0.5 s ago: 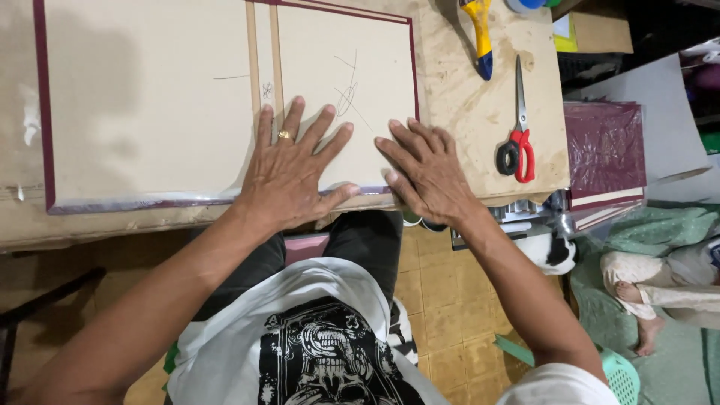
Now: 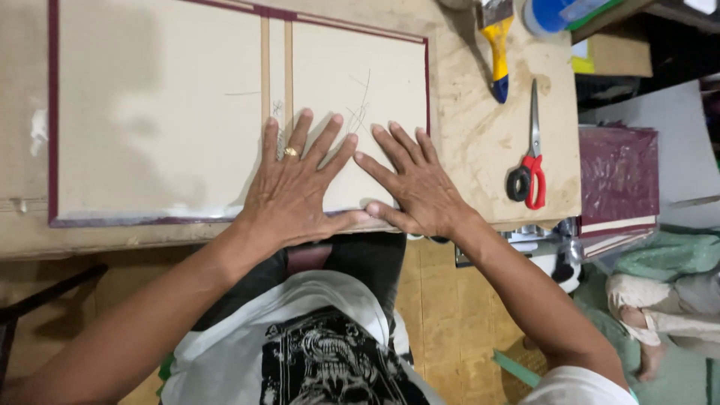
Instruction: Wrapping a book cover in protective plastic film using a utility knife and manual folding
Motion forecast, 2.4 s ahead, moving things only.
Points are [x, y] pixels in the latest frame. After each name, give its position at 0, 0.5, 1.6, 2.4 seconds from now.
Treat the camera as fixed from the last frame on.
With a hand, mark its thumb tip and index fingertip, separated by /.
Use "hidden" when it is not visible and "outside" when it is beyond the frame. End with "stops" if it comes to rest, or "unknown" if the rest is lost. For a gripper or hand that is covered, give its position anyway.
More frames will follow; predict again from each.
maroon-edged open book cover: [242, 116] [240, 115] [258, 117] [244, 119]
left hand: [369, 218]/[352, 143] [371, 216]/[356, 133] [315, 238]/[303, 137] [275, 203]/[278, 141]
right hand: [363, 213]/[352, 158] [381, 176]/[362, 148] [414, 191]/[401, 156] [300, 188]/[292, 143]

